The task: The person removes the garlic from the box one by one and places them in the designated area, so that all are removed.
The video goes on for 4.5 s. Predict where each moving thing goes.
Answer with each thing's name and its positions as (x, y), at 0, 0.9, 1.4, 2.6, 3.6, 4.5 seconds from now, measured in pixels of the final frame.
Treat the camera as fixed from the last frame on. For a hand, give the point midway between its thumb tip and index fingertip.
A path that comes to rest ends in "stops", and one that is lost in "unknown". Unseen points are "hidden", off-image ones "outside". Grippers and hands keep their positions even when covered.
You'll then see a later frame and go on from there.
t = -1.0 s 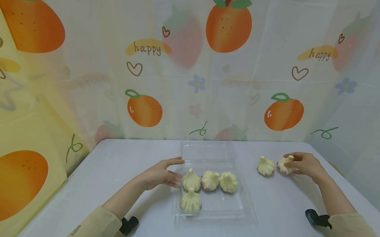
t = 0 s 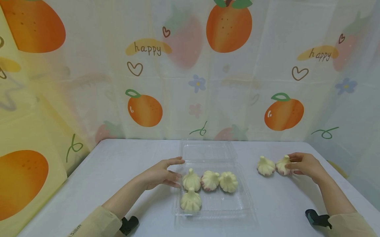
right hand: (282, 161) (280, 149) (268, 138) (217, 160) (188, 187) (186, 194)

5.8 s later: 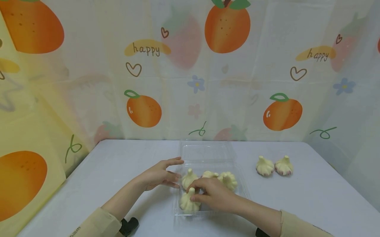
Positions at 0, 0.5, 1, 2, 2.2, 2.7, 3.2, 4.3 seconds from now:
white garlic bulb: (190, 201) (191, 200) (195, 186) (221, 152) (229, 148) (245, 142) (268, 136) (298, 144)
right hand: (185, 196) (185, 194) (191, 180) (221, 147) (228, 144) (244, 137) (267, 132) (298, 139)

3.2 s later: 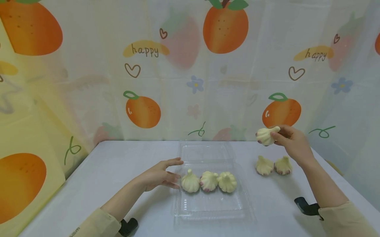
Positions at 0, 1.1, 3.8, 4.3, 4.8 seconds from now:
white garlic bulb: (267, 136) (297, 144) hidden hidden (303, 165)
right hand: (266, 132) (297, 138) unknown

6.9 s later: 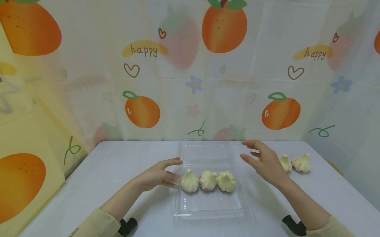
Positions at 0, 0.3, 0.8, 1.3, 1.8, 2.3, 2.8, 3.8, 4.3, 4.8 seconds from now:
white garlic bulb: (226, 182) (226, 182) (226, 182) (226, 182) (226, 182) (226, 182) (226, 182) (225, 181) (226, 178) (230, 170)
right hand: (237, 149) (230, 154) (222, 165) (220, 171) (219, 173) (221, 178) (221, 178) (221, 176) (222, 173) (227, 166)

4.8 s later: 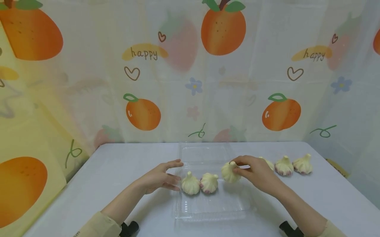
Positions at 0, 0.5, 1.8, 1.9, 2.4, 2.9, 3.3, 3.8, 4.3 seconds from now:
white garlic bulb: (231, 172) (240, 165) (263, 166) (263, 167) (270, 176) (273, 180) (274, 182) (274, 184) (274, 185)
right hand: (228, 167) (237, 161) (259, 161) (260, 162) (267, 170) (270, 175) (271, 176) (270, 177) (269, 179)

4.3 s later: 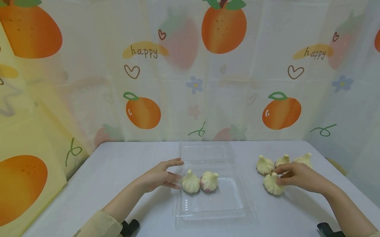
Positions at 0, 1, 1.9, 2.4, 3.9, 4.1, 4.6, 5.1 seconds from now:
right hand: (269, 178) (268, 180) (255, 166) (236, 166) (206, 175) (205, 176) (204, 180) (206, 183)

